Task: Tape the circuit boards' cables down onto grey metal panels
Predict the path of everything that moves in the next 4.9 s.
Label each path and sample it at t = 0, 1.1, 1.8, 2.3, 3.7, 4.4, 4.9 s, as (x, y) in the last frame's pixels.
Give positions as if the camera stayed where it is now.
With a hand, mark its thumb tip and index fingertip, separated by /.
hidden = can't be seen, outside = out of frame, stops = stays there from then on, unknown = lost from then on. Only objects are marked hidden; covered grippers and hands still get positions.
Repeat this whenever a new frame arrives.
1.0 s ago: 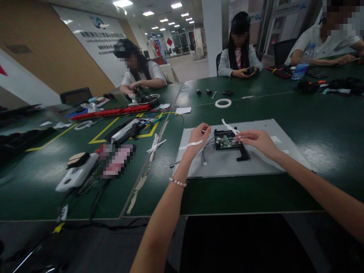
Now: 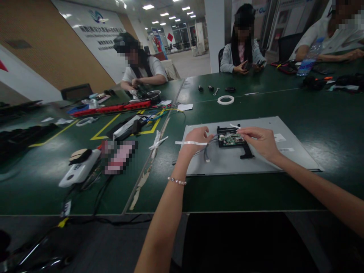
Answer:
white tape strip: (226, 134) (206, 139) (206, 140) (208, 140) hidden hidden (210, 139)
white tape strip: (191, 143) (188, 143) (190, 144) (191, 144) (197, 147) (203, 145) (239, 143)
left hand: (213, 136)/(209, 135) (203, 145)/(208, 139) (204, 143)/(212, 139) (206, 142)/(212, 139) (215, 138)/(214, 129) (209, 132)/(211, 124) (233, 134)/(235, 136)
right hand: (243, 136)/(238, 133) (216, 145)/(212, 145) (215, 146)/(213, 146) (215, 148)/(210, 147) (217, 148)/(212, 146) (218, 143)/(217, 142) (249, 141)/(246, 136)

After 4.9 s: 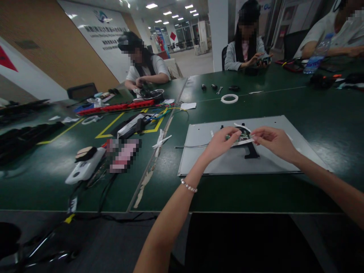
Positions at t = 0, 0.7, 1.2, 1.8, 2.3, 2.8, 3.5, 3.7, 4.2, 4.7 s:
white tape strip: (212, 134) (212, 134) (212, 134) (212, 134) (212, 134) (212, 134) (212, 134) (212, 134) (216, 141) (220, 147)
white tape strip: (245, 142) (253, 144) (253, 145) (252, 146) (251, 148) stops
left hand: (238, 133)/(240, 135) (244, 146)/(247, 153) (245, 145)/(243, 150) (246, 147)/(241, 151) (246, 149)/(240, 152) (242, 150)/(234, 151) (236, 150)/(232, 153) (234, 143)/(230, 147) (223, 134)/(219, 137) (217, 131)/(214, 135)
right hand: (254, 140)/(251, 135) (260, 139)/(258, 138) (259, 143)/(256, 140) (258, 143)/(256, 139) (256, 146)/(255, 142) (257, 146)/(259, 141) (270, 140)/(265, 137) (271, 138)/(267, 136) (265, 140)/(263, 135) (267, 147)/(263, 134)

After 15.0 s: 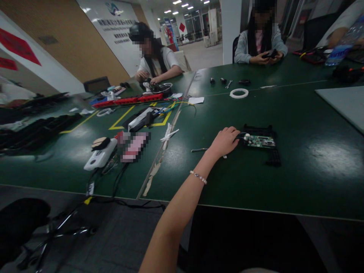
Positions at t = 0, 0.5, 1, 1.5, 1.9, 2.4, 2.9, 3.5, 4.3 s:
white tape strip: hidden hidden hidden (241, 130) (217, 145) (219, 144) (219, 143) (225, 145) (225, 143)

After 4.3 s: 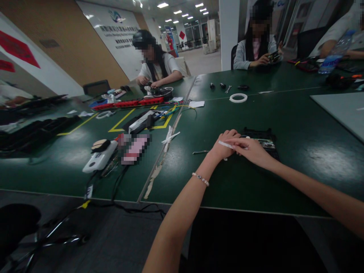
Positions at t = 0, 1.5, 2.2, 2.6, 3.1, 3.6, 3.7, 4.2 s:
white tape strip: hidden hidden (357, 113) (349, 105) (340, 97) (331, 89) (283, 102) (220, 148)

